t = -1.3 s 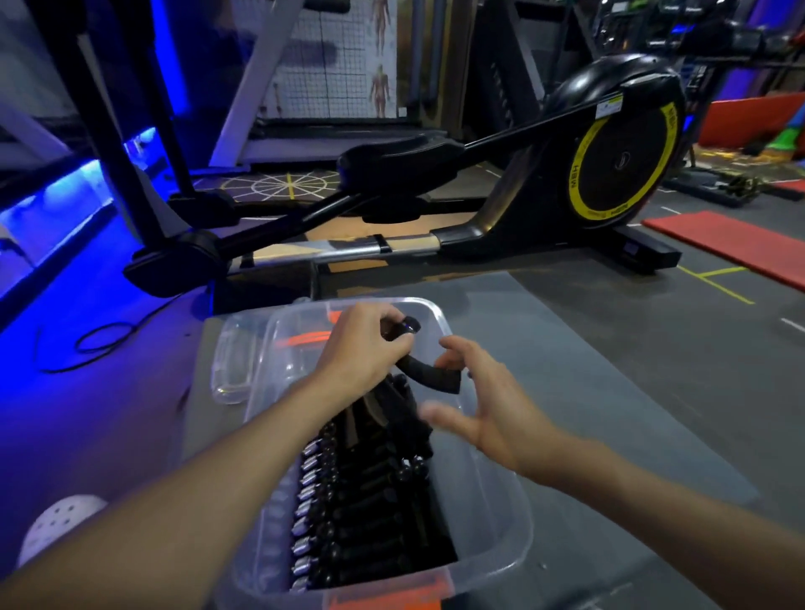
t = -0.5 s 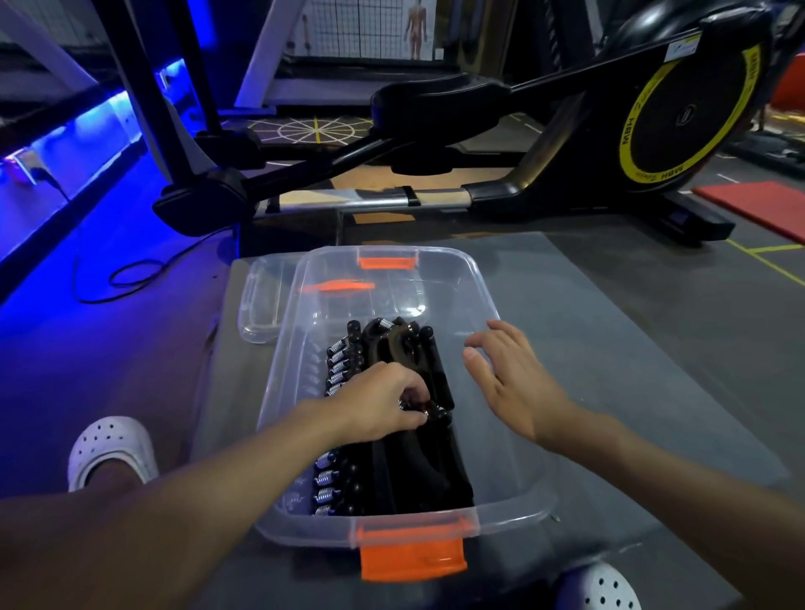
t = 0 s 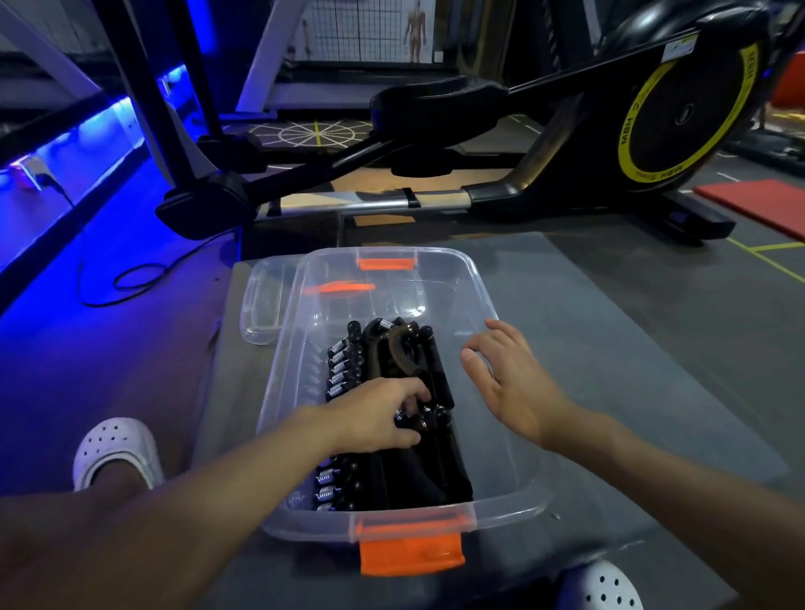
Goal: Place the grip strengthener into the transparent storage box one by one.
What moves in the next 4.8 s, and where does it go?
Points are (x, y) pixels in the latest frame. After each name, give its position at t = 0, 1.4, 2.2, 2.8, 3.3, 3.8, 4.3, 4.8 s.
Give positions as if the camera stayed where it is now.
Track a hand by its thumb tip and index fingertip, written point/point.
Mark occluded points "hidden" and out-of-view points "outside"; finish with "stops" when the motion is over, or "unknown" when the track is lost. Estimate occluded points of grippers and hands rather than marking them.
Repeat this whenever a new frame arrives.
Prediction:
left hand: (421, 438)/(430, 398) (454, 370)/(449, 372) (418, 350)/(420, 321) (408, 368)/(394, 337) (362, 336)/(367, 353) (373, 341)/(380, 370) (399, 457)/(386, 391) (406, 455)/(394, 398)
right hand: (467, 349)/(459, 361) (476, 343)/(471, 339) (474, 340)/(469, 340) (474, 341)/(466, 341) (474, 342)/(469, 348) stops

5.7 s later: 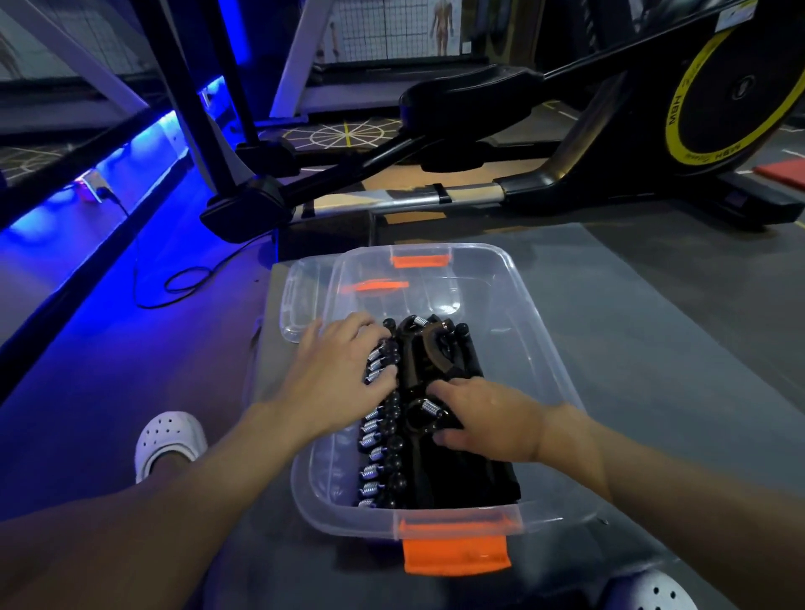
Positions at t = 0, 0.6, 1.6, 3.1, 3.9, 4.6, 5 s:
black grip strengthener: (450, 450) (452, 461) (452, 470) (547, 358) stops
transparent storage box with orange buckles: (438, 396) (436, 395) (436, 397) (455, 399) (494, 383) (497, 377) (498, 365)
left hand: (394, 369)/(388, 340) (392, 368)/(393, 343) (388, 365)/(392, 354) (411, 405)/(419, 423) (463, 384)/(469, 399) (424, 345)/(412, 334) (433, 355)/(435, 319)
right hand: (434, 436)/(436, 401) (397, 455)/(403, 402) (392, 456)/(390, 389) (526, 428)/(528, 422) (588, 390)/(576, 383) (504, 433)/(511, 400) (572, 398)/(572, 374)

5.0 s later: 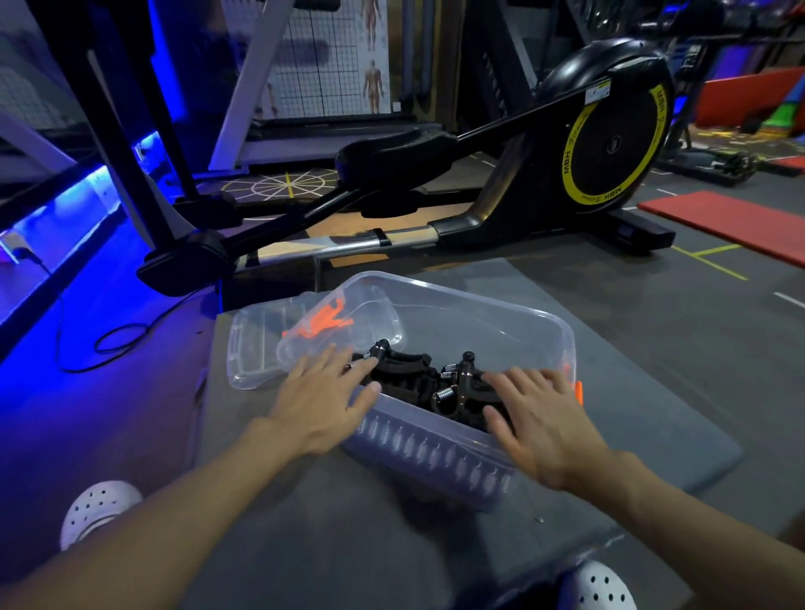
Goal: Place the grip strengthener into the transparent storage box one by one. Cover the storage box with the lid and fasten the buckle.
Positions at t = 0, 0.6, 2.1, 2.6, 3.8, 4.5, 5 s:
transparent storage box with orange buckles: (430, 387) (434, 373) stops
transparent lid with orange handle: (316, 332) (316, 332) (307, 335) (267, 277) (440, 329) stops
left hand: (371, 384)/(374, 353) (384, 392)/(388, 360) (261, 386)/(258, 375) (197, 317)/(194, 324) (373, 345)/(373, 333) (498, 346)/(495, 316) (491, 346)/(494, 317)
right hand: (488, 407)/(490, 388) (498, 384)/(506, 363) (268, 389)/(283, 341) (278, 367)/(288, 320) (527, 342)/(535, 320) (545, 335)/(582, 322) (558, 331)/(565, 344)

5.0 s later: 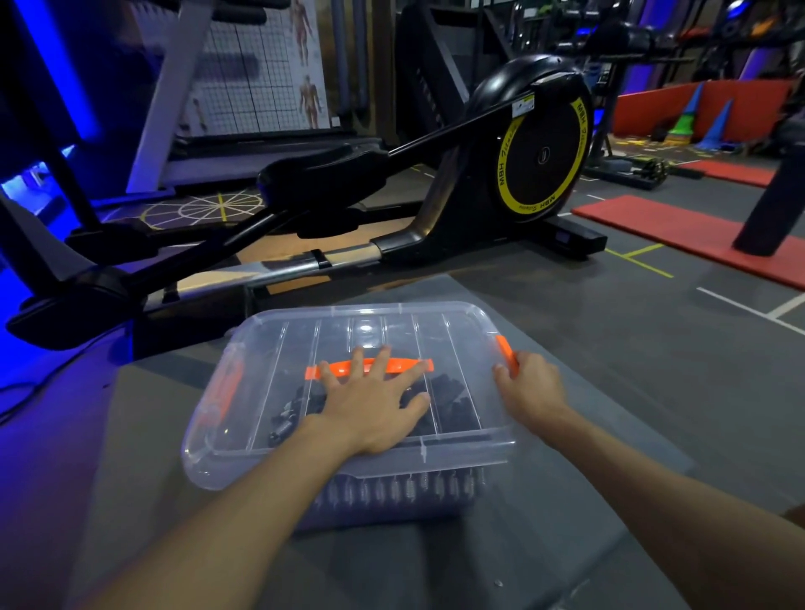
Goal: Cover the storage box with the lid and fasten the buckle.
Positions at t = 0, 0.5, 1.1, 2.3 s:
left hand: (426, 392)/(428, 356) (267, 382)/(263, 348) (236, 384)/(199, 382) (305, 399)/(304, 373)
right hand: (499, 363)/(509, 378) (433, 350)/(440, 326) (315, 398)/(315, 364) (372, 397)/(374, 374)

